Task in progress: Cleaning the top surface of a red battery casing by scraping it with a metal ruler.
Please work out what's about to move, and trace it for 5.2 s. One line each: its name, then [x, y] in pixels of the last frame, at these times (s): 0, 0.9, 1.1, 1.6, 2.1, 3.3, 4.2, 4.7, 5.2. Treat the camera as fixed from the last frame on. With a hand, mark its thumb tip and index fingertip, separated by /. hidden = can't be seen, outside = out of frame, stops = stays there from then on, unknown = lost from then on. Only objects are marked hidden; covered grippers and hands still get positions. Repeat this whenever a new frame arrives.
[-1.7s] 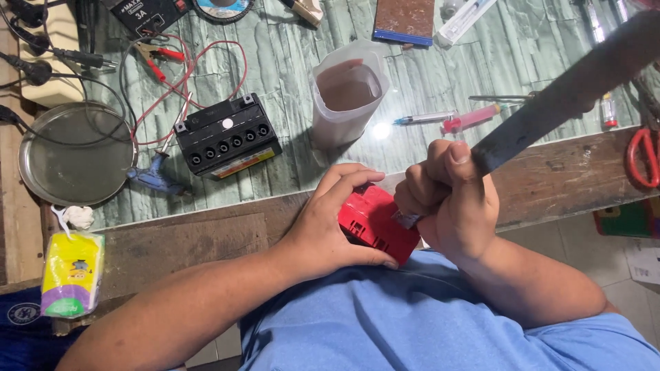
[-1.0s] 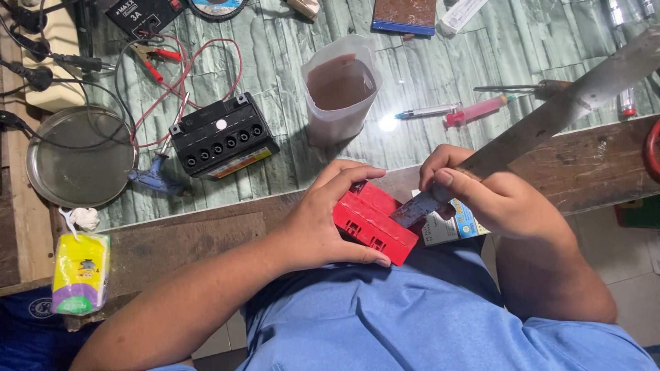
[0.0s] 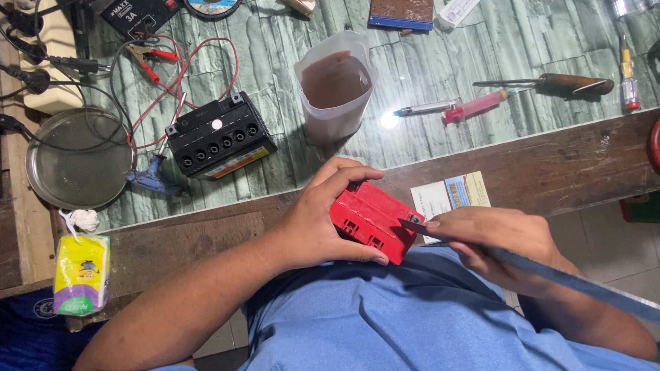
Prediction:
red-topped battery: [373, 221] [374, 221] [373, 221] [373, 221] [374, 224] [374, 222] [376, 207] [368, 193] [363, 196]
metal ruler: [531, 266] [531, 269] [531, 265] [541, 205] [536, 188] [487, 113] [511, 179] [497, 211] [496, 210]
left hand: [382, 264]/[382, 177] [382, 265]/[381, 174] [382, 264]/[381, 174] [382, 265]/[380, 175] [382, 264]/[382, 178] [382, 265]/[381, 172] [397, 244]/[365, 169] [387, 225]/[360, 165] [380, 225]/[365, 178]
right hand: [453, 244]/[432, 233] [457, 247]/[435, 234] [457, 243]/[434, 230] [464, 210]/[436, 208] [484, 189]/[460, 200] [436, 129]/[437, 167] [494, 183]/[469, 163] [476, 223]/[469, 211] [480, 229]/[454, 192]

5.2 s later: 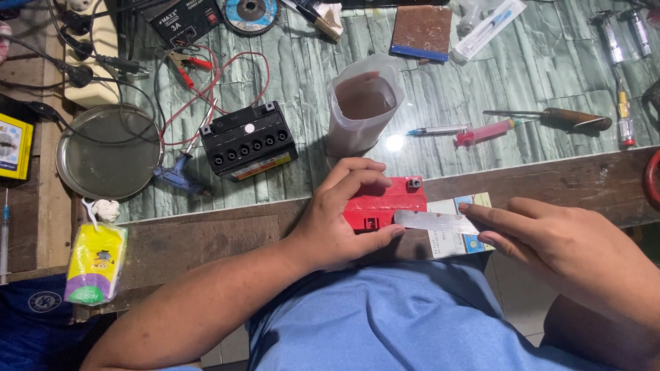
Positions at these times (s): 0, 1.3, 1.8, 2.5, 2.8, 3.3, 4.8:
red-topped battery: [385, 203] [382, 218] [384, 227] [387, 215] stops
metal ruler: [505, 228] [518, 221] [624, 195] [517, 124] [514, 127] [512, 129] [503, 120]
left hand: [399, 232]/[387, 186] [392, 262]/[373, 188] [381, 287]/[396, 200] [387, 270]/[394, 159] [384, 266]/[397, 174] [385, 267]/[395, 164] [387, 267]/[396, 165]
right hand: [489, 244]/[465, 208] [494, 242]/[466, 205] [653, 213]/[592, 185] [531, 124]/[503, 117] [517, 131]/[497, 120] [514, 140]/[494, 124] [446, 173]/[456, 153]

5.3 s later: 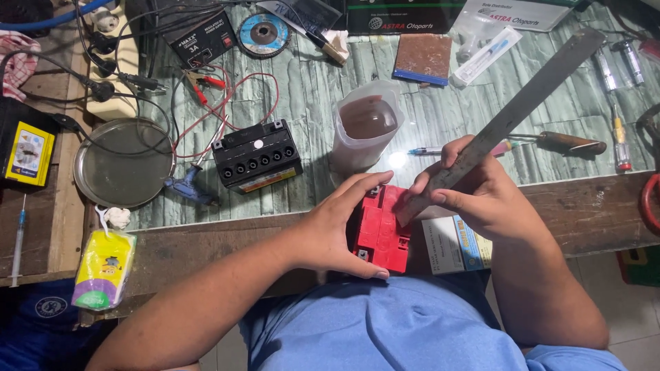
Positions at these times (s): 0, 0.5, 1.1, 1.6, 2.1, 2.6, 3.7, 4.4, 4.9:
metal ruler: [489, 137] [488, 141] [487, 147] [486, 151] [485, 175] [475, 175] [517, 222] [523, 244] [531, 239]
left hand: [383, 280]/[391, 175] [382, 281]/[394, 178] [382, 284]/[392, 180] [382, 283]/[403, 207] [379, 279]/[401, 217] [380, 279]/[403, 217] [386, 279]/[393, 185] stops
right hand: [436, 194]/[447, 171] [430, 197]/[441, 170] [431, 198]/[444, 171] [437, 201]/[437, 176] [545, 153]/[561, 114] [429, 221]/[426, 182] [439, 235]/[434, 209] [441, 253]/[428, 220] [446, 253]/[429, 219]

